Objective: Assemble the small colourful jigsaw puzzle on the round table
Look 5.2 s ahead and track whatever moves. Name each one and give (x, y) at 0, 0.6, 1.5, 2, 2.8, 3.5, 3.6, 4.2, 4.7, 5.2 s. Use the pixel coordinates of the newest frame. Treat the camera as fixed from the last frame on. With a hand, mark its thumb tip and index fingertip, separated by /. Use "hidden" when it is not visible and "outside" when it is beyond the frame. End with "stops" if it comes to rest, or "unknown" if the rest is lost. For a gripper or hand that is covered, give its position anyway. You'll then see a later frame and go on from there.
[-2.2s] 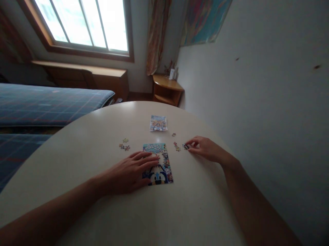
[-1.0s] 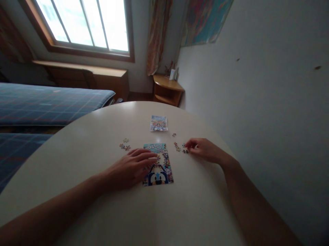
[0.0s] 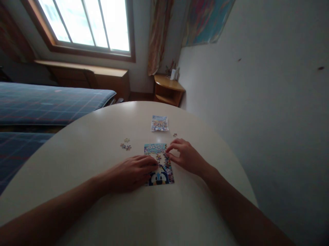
orange multicoloured jigsaw piece: (166, 152) (159, 156) (169, 154) (170, 153) (165, 156) (160, 156) (166, 153) (173, 152) stops
left hand: (150, 175)/(162, 171) (148, 175)/(160, 169) (149, 175)/(159, 168) (148, 172)/(157, 167) (149, 171)/(157, 168) (149, 170)/(157, 168) (148, 164)/(152, 163) (126, 143)/(127, 143) (122, 142)/(121, 142) (123, 146)/(121, 146)
right hand: (167, 154)/(167, 154) (161, 159)/(159, 155) (171, 157)/(171, 154) (172, 156)/(171, 153) (166, 158)/(164, 156) (162, 157)/(159, 155) (166, 154)/(164, 152) (175, 140)/(172, 135) (185, 141)/(181, 141) (177, 148)/(176, 147)

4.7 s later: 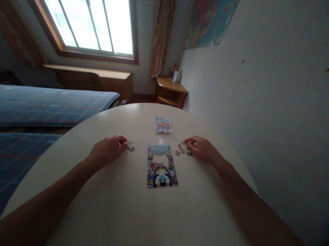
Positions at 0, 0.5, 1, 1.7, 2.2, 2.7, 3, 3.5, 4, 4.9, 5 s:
pink multicoloured jigsaw piece: (180, 146) (179, 147) (179, 150) (180, 152) (179, 152) (179, 152) (179, 152) (179, 153) (166, 152) (159, 154) (159, 154)
left hand: (126, 143)/(125, 144) (127, 147)/(125, 148) (131, 146)/(129, 146) (127, 147)/(126, 148) (130, 150)/(131, 149) (129, 149)/(130, 148) (130, 148)/(130, 148) (148, 160)/(152, 154) (155, 165)/(159, 159) (155, 166)/(164, 159) (155, 167)/(164, 160)
right hand: (188, 143)/(184, 143) (180, 149)/(179, 148) (179, 153)/(179, 151) (185, 150)/(183, 150) (183, 152)/(183, 153) (181, 154)/(183, 152) (183, 154)/(182, 152) (181, 155)/(181, 155) (170, 153)/(165, 153) (160, 154)/(158, 153) (160, 156)/(157, 152)

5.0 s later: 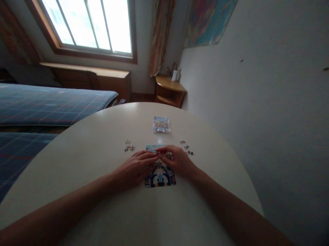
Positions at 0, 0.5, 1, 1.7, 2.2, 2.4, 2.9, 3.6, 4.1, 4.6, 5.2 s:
orange multicoloured jigsaw piece: (174, 155) (174, 155) (174, 155) (174, 155) (174, 155) (174, 155) (175, 156) (163, 153) (158, 156) (159, 157) (158, 158)
right hand: (159, 155)/(155, 151) (160, 156)/(158, 154) (161, 157)/(159, 155) (165, 155)/(164, 155) (186, 152)/(186, 153) (178, 154)/(179, 152) (175, 159)/(176, 156) (165, 156)/(159, 152) (159, 156)/(158, 156) (161, 157)/(159, 156) (161, 161)/(158, 157)

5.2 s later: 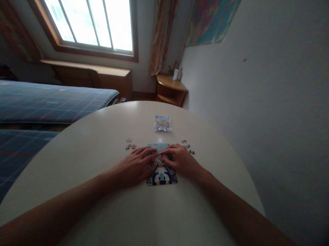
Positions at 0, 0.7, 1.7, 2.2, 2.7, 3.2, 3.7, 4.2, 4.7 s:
right hand: (162, 159)/(159, 155) (163, 158)/(164, 160) (163, 158)/(164, 158) (160, 165)/(163, 163) (164, 163)/(167, 165) (170, 162)/(174, 164) (170, 172)/(168, 164) (167, 170)/(165, 166) (162, 162)/(161, 163)

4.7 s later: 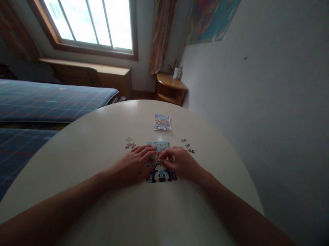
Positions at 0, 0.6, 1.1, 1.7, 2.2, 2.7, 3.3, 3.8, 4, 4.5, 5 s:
dark blue and white jigsaw piece: (192, 151) (192, 151) (192, 151) (192, 151) (192, 151) (192, 151) (193, 152) (186, 147) (173, 149) (161, 154) (157, 156)
left hand: (153, 166)/(159, 155) (153, 167)/(159, 154) (153, 166)/(159, 154) (153, 166)/(159, 155) (153, 167)/(159, 154) (153, 165)/(158, 155) (140, 150)/(141, 143) (144, 154)/(147, 146) (146, 155)/(150, 149) (155, 161)/(157, 155) (153, 158)/(155, 157)
right hand: (162, 161)/(161, 161) (161, 163)/(161, 164) (161, 167)/(159, 162) (161, 166)/(159, 165) (166, 170)/(162, 171) (198, 142)/(195, 142) (193, 154)/(192, 153) (186, 151)/(182, 147) (173, 150)/(172, 148) (162, 153)/(161, 152) (158, 157)/(159, 155)

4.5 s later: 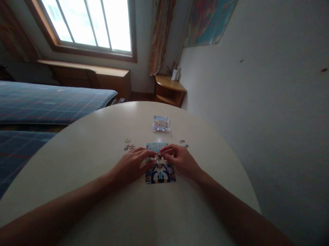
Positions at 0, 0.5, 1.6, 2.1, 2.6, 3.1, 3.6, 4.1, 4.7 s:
dark blue and white jigsaw piece: (159, 155) (156, 157) (158, 158) (158, 161) stops
left hand: (154, 162)/(156, 156) (152, 159)/(154, 158) (149, 159)/(152, 157) (149, 160)/(152, 160) (149, 161)/(152, 161) (152, 168)/(159, 165) stops
right hand: (161, 154)/(160, 153) (157, 158)/(158, 156) (160, 159)/(158, 157) (161, 160)/(157, 160) (166, 162)/(158, 163) (168, 160)/(163, 161) (166, 160)/(165, 161) (164, 160)/(163, 161) (163, 159)/(163, 160)

